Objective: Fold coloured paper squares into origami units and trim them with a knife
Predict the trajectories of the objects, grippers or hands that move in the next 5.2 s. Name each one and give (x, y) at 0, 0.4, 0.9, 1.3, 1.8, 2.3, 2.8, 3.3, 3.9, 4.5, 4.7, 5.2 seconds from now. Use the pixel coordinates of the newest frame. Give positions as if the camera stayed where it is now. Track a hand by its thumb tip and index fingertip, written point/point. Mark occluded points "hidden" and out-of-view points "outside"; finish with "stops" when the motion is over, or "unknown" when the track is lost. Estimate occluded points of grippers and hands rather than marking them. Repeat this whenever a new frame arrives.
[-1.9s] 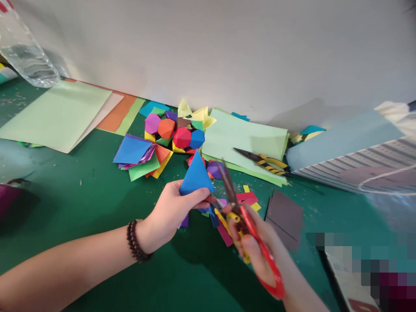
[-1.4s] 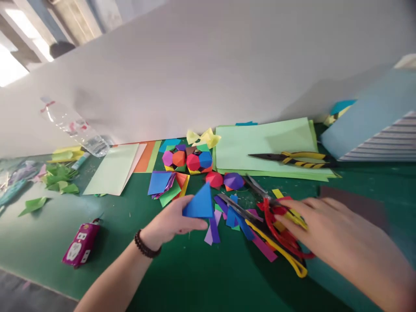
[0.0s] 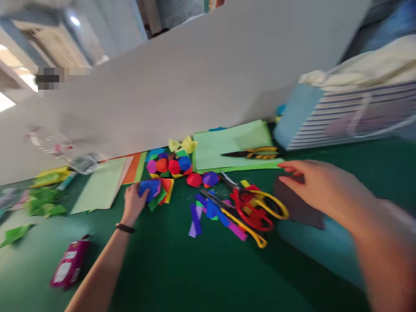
brown paper square: (299, 203) (299, 197) (210, 235) (193, 247) (213, 265) (209, 259) (213, 264) stops
left hand: (148, 190)/(142, 184) (149, 184)/(143, 179) (190, 239)/(185, 206) (184, 242)/(179, 227) (202, 297)/(211, 292) (199, 274)/(208, 262) (200, 276)/(202, 270) (199, 273)/(201, 266) (201, 278)/(204, 264) stops
right hand: (281, 177)/(277, 169) (291, 191)/(297, 173) (213, 218)/(213, 219) (205, 266)/(190, 262) (219, 257)/(215, 255) (205, 243)/(218, 247) (222, 258)/(211, 247) (231, 276)/(218, 263) (230, 275)/(217, 260) (228, 270)/(217, 258) (228, 270)/(217, 258) (228, 265)/(217, 254)

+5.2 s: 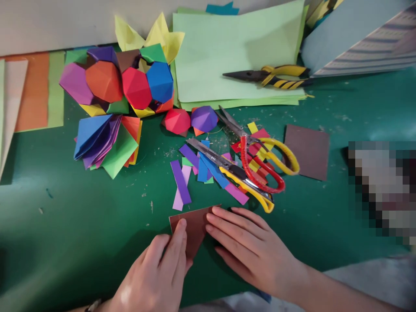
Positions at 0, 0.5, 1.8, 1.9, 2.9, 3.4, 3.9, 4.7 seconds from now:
brown paper square: (192, 227) (193, 226) (195, 231) (194, 229) (196, 230) (196, 229) (196, 231) (207, 250)
left hand: (185, 259)/(187, 239) (185, 255)/(188, 236) (186, 263)/(188, 238) (185, 264)/(187, 238) (184, 262)/(185, 237) (184, 262)/(186, 241) (181, 259)/(185, 236) (184, 277)/(193, 260)
right hand: (221, 242)/(206, 229) (227, 230)/(213, 223) (211, 234)/(207, 234) (209, 240)/(205, 241) (227, 208)/(226, 214) (218, 224)/(215, 230) (203, 264)/(195, 258) (205, 230)/(195, 216)

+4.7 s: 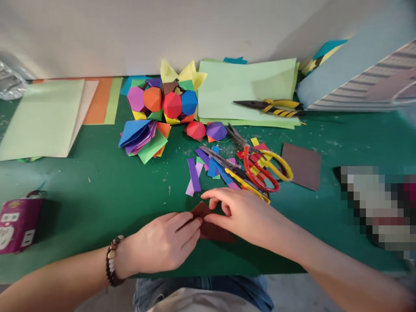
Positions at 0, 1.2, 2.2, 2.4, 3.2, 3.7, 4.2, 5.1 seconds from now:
brown paper square: (211, 225) (224, 205) (225, 214) (226, 219) (228, 233) (221, 218) (223, 228) (195, 172)
yellow utility knife: (237, 176) (237, 176) (237, 176) (237, 176) (237, 176) (237, 176) (237, 176) (226, 167)
left hand: (191, 242)/(199, 232) (209, 191)/(208, 201) (214, 198)/(212, 210) (215, 199)/(212, 212) (214, 206)/(206, 215) (212, 203)/(209, 206) (205, 201)/(211, 209) (188, 153)/(180, 161)
right hand: (211, 212)/(204, 199) (216, 193)/(207, 194) (219, 201)/(226, 213) (219, 204)/(227, 214) (219, 214)/(229, 217) (218, 204)/(224, 215) (218, 210)/(228, 223) (227, 167)/(230, 167)

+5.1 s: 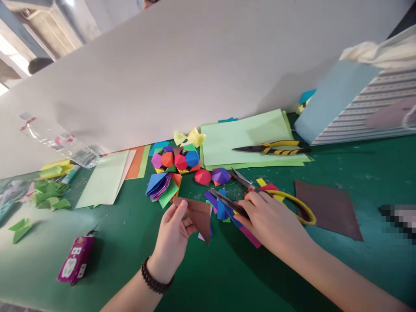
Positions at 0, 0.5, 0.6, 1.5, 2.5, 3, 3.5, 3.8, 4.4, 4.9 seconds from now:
brown paper square: (198, 216) (178, 214) (181, 215) (195, 224) (198, 225) (198, 235) (199, 231) (199, 228) (196, 230) (198, 235)
yellow utility knife: (239, 211) (232, 231) (228, 234) (233, 228) (236, 228) (239, 227) (237, 230) (235, 228) (237, 228) (239, 231)
left hand: (188, 202)/(188, 206) (169, 201)/(175, 202) (172, 201)/(177, 204) (197, 215)/(187, 208) (199, 215)/(198, 216) (201, 223)/(200, 226) (203, 224)/(202, 226) (199, 215)/(204, 221) (198, 218)/(200, 224) (200, 225)/(202, 232)
right hand: (239, 211)/(244, 211) (233, 225)/(227, 227) (226, 238)/(223, 235) (231, 227)/(233, 231) (232, 228)/(236, 230) (237, 227)/(240, 233) (235, 230)/(238, 235) (233, 229)/(237, 230) (237, 227)/(238, 230) (238, 230)/(239, 234)

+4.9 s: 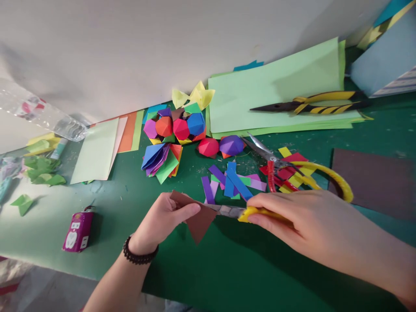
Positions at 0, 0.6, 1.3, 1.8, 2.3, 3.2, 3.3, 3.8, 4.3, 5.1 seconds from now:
brown paper square: (198, 217) (206, 220) (200, 211) (203, 217) (204, 215) (215, 222) (213, 223) (218, 227) stops
yellow utility knife: (252, 215) (245, 219) (250, 211) (241, 214) (243, 212) (247, 212) (248, 212) (246, 213) (245, 214) (274, 199)
left hand: (201, 205)/(203, 212) (213, 214)/(225, 220) (205, 204)/(208, 200) (204, 200)/(208, 208) (203, 199)/(208, 209) (206, 202)/(209, 212) (205, 202)/(209, 212) (210, 207)/(216, 211) (213, 207)/(217, 210) (213, 206)/(211, 215)
right hand: (250, 213)/(249, 214) (242, 218)/(242, 219) (248, 210)/(248, 210) (239, 211)/(240, 216) (241, 210)/(244, 215) (241, 211)/(243, 215) (244, 210)/(244, 213) (241, 212)/(241, 215) (240, 212)/(241, 216) unknown

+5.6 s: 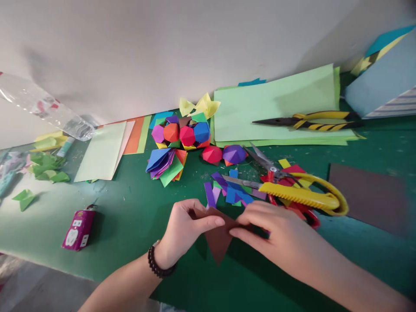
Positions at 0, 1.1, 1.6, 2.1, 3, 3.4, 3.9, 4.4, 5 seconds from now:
brown paper square: (219, 237) (226, 225) (233, 223) (140, 162) (155, 164) (153, 155) (154, 160) stops
brown paper square: (369, 198) (369, 198) (369, 198) (369, 198) (369, 198) (369, 198) outside (245, 300) (227, 266)
narrow brown paper strip: (226, 219) (241, 194) stops
left hand: (226, 217)/(205, 222) (226, 219)/(228, 213) (212, 217)/(214, 222) (130, 156)/(133, 149) (153, 154)/(151, 149) (151, 154)/(147, 147) (167, 203)/(176, 194) (209, 300)/(224, 291) (208, 281)/(213, 264)
right hand: (237, 221)/(247, 228) (232, 240)/(236, 235) (247, 201)/(242, 196) (244, 213)/(235, 200) (235, 215)/(230, 216) (390, 185)/(374, 161) outside (279, 298)/(252, 290) (250, 267)/(251, 262)

